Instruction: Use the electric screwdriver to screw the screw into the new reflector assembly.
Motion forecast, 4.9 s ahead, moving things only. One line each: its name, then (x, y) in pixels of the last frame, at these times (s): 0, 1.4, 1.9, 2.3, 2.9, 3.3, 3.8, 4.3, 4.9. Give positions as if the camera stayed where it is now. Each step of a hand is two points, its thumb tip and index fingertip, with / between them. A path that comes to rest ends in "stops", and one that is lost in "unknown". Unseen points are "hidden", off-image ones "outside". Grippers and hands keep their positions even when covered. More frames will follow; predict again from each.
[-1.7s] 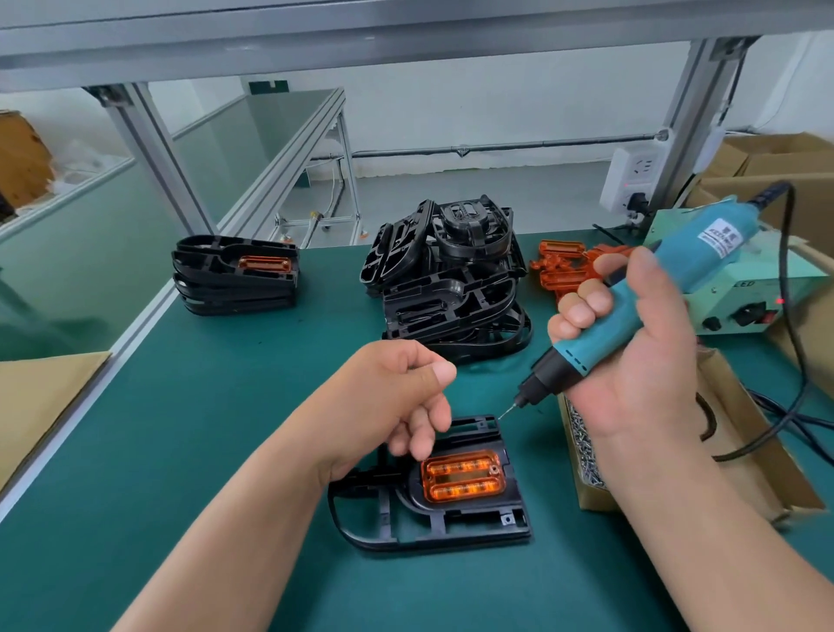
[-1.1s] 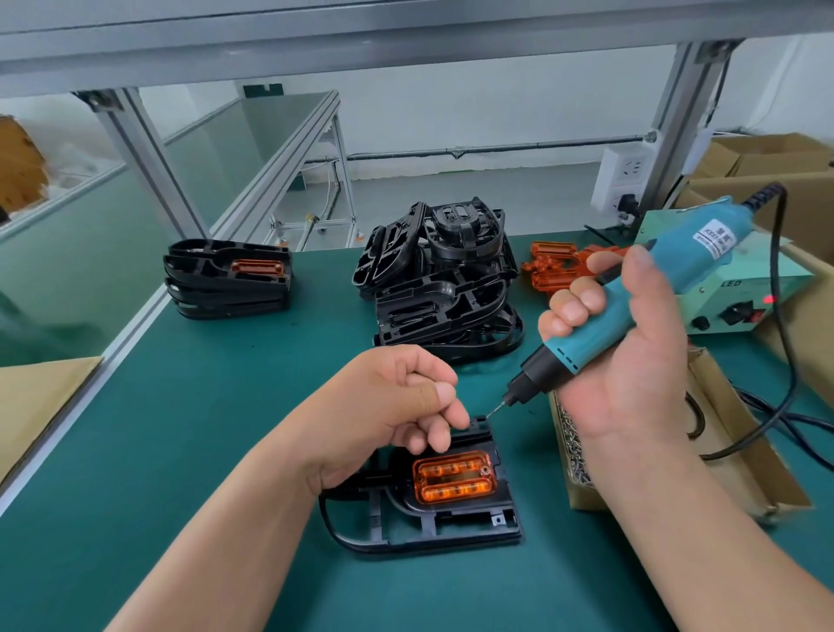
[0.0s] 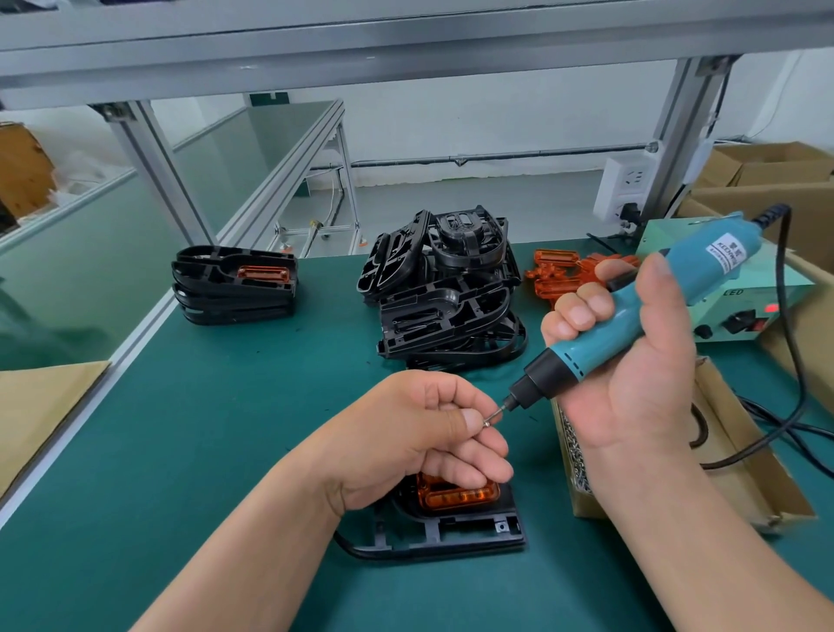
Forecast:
teal electric screwdriver: (641, 305) (645, 298) (645, 302) (640, 297) (630, 303) (598, 307) (573, 312) (556, 307) (540, 313)
small silver screw: (486, 424) (484, 416) (482, 407) (488, 414) (490, 426) (497, 458) (494, 471) (489, 475) (488, 476)
left hand: (483, 418)/(493, 420) (482, 414)/(489, 410) (478, 411)/(483, 402) (479, 410)/(489, 403) (422, 383)/(433, 394) (465, 453)/(446, 410) (463, 462)/(442, 426) (465, 463)/(438, 436) (461, 462)/(444, 435)
right hand: (637, 258)/(599, 277) (639, 253)/(602, 274) (655, 253)/(605, 273) (640, 252)/(598, 272) (623, 258)/(590, 280) (566, 270)/(544, 292) (535, 286)/(518, 306) (505, 318)/(478, 323) (479, 339)/(455, 335)

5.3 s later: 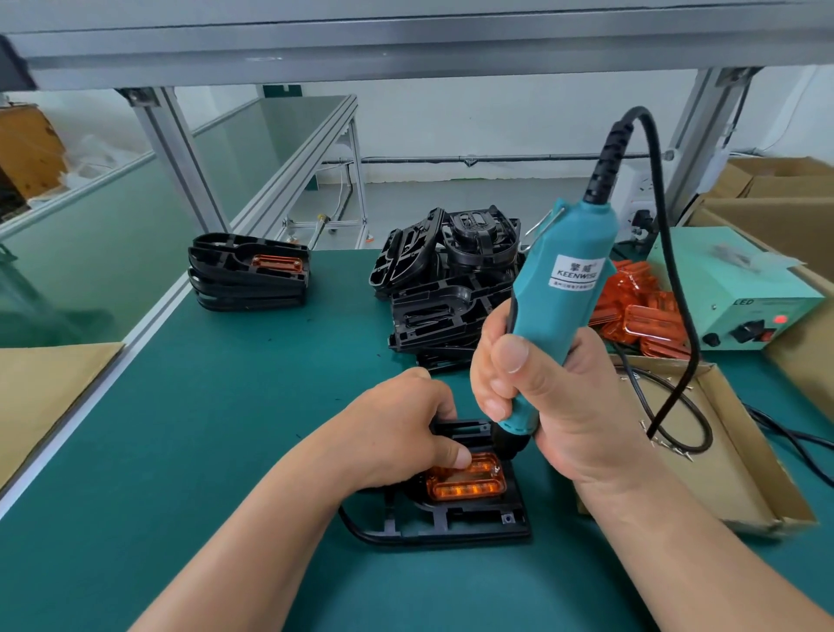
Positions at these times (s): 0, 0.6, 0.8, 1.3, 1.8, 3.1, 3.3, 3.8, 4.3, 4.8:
teal electric screwdriver: (555, 310) (561, 323) (577, 319) (629, 318) (633, 320) (650, 314) (642, 314) (625, 320) (572, 325) (538, 327)
small silver screw: hidden hidden hidden hidden hidden (490, 412) (489, 413) (490, 417) (451, 459) (435, 477)
left hand: (471, 455)/(453, 427) (470, 457)/(456, 425) (471, 458)/(453, 430) (414, 380)/(451, 357) (468, 375)/(455, 386) (484, 417)/(497, 407) (485, 419)/(496, 407) (480, 423)/(497, 398) (420, 431)/(423, 425) (420, 433)/(426, 431)
right hand: (486, 332)/(489, 352) (499, 342)/(472, 337) (511, 343)/(481, 330) (633, 272)/(589, 291) (641, 274)/(598, 294) (656, 266)/(612, 283) (649, 265)/(604, 283) (638, 272)/(592, 290) (555, 289)/(523, 307) (492, 313)/(472, 324)

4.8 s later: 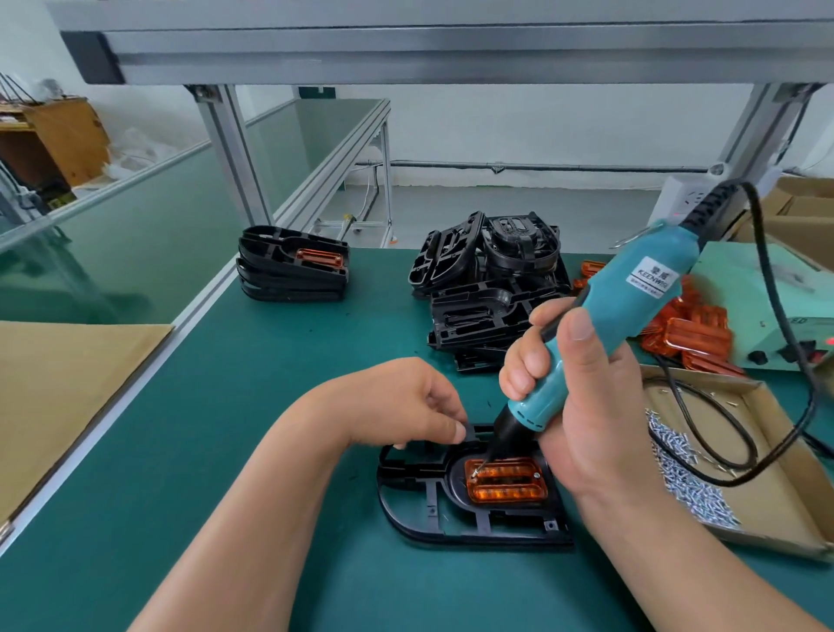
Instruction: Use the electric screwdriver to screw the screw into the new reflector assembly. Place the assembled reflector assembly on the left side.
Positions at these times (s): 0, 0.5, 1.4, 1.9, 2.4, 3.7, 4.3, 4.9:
teal electric screwdriver: (602, 328) (552, 326) (485, 324) (506, 331) (603, 275) (710, 322) stops
black base with orange reflector fitted: (474, 490) (474, 490) (474, 490) (474, 490) (474, 490) (389, 409) (310, 353) (284, 322)
left hand: (460, 429)/(465, 428) (461, 431)/(458, 439) (446, 425)/(440, 425) (446, 427)/(444, 423) (464, 434)/(461, 440) (397, 453)/(401, 379) (339, 377)/(364, 338) (341, 338)/(337, 323)
right hand: (560, 312)/(529, 323) (493, 336)/(470, 332) (425, 355)/(444, 383) (458, 353)/(430, 350) (541, 281)/(502, 282) (739, 265)/(689, 289) stops

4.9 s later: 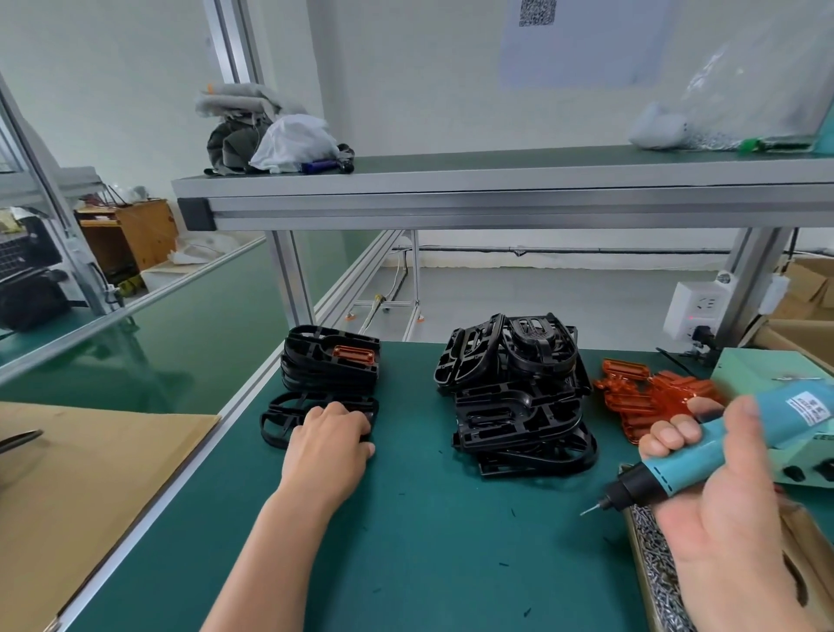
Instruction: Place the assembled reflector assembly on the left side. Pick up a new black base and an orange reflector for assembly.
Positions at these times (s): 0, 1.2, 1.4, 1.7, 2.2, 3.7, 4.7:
teal electric screwdriver: (723, 444) (735, 445) (734, 445) (731, 447) (736, 448) (797, 468) (788, 478)
black plastic base: (517, 417) (514, 408) (515, 440) (519, 508) (502, 606) (520, 607) (520, 607)
left hand: (370, 435)/(367, 420) (457, 438)/(473, 423) (455, 415)/(456, 415) (474, 459)/(472, 433) (532, 516)/(540, 503) (595, 444)/(594, 453) (682, 408)/(693, 395)
right hand: (743, 395)/(699, 408) (743, 397)/(705, 411) (743, 396)/(705, 410) (742, 396)/(706, 410) (746, 396)/(709, 412) (800, 411)/(764, 427) (793, 421)/(763, 434)

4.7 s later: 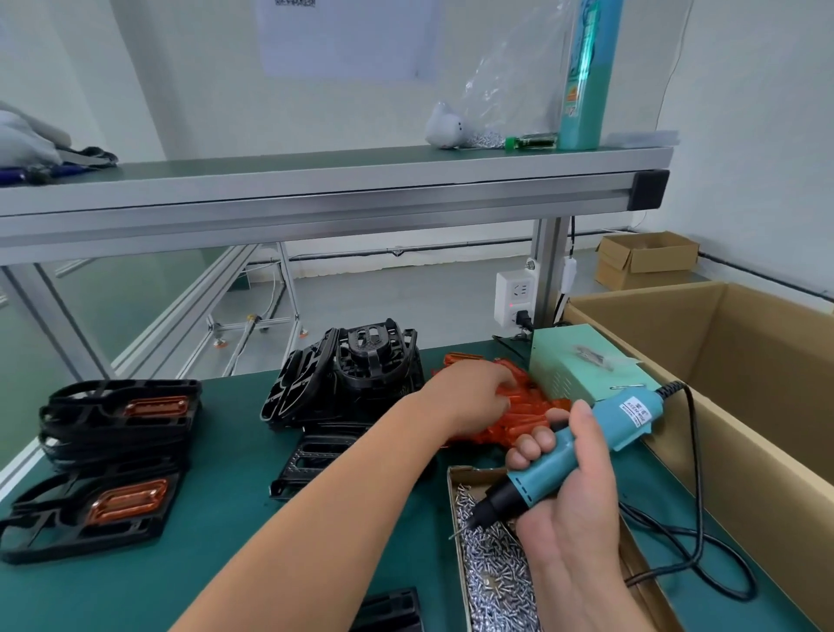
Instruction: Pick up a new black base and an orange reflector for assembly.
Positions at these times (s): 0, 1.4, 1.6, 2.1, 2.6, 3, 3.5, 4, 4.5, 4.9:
teal electric screwdriver: (571, 453) (561, 446) (560, 448) (556, 448) (556, 448) (555, 448) (555, 447) (557, 447) (592, 440) (597, 441)
orange reflector: hidden (342, 614) (339, 615) (313, 606) outside outside outside outside hidden hidden
left hand: (502, 397)/(512, 380) (330, 579)/(360, 555) (329, 574)/(358, 555) (292, 602)/(370, 530) (337, 596)/(336, 589) outside outside outside (458, 611)/(467, 596) (512, 617)/(491, 588)
right hand: (570, 398)/(550, 416) (549, 399)/(530, 417) (547, 400)/(528, 418) (548, 400)/(526, 418) (544, 399)/(524, 418) (545, 400)/(524, 419) (546, 400)/(527, 420) (545, 399)/(527, 418) (593, 390)/(568, 406) (604, 393)/(578, 409)

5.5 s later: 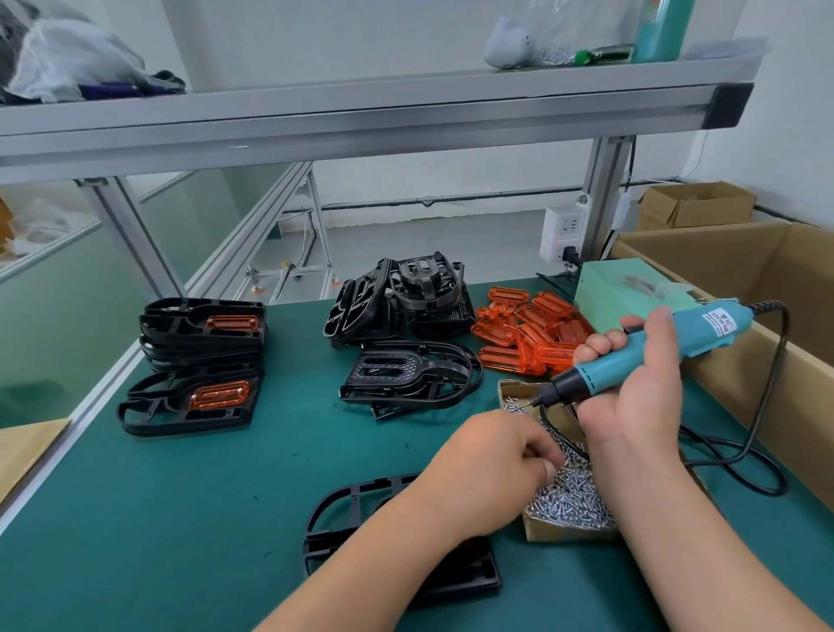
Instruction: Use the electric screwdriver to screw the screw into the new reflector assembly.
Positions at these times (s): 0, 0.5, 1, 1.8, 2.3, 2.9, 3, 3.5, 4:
teal electric screwdriver: (645, 352) (641, 351) (603, 353) (601, 350) (595, 351) (570, 360) stops
small silver screw: hidden (454, 405) (421, 424) (459, 457) (458, 456) (451, 457) (452, 460) (458, 467) (457, 467)
left hand: (544, 465)/(558, 463) (453, 412)/(461, 396) (425, 437)/(440, 418) (457, 465)/(461, 453) (456, 462)/(460, 449) (443, 461)/(446, 449) (443, 465)/(449, 454) (448, 475)/(455, 460) (447, 474)/(454, 460)
right hand: (652, 307)/(624, 323) (645, 308)/(619, 324) (601, 307)/(575, 325) (617, 302)/(572, 317) (608, 303)/(565, 320) (579, 311)/(540, 329) stops

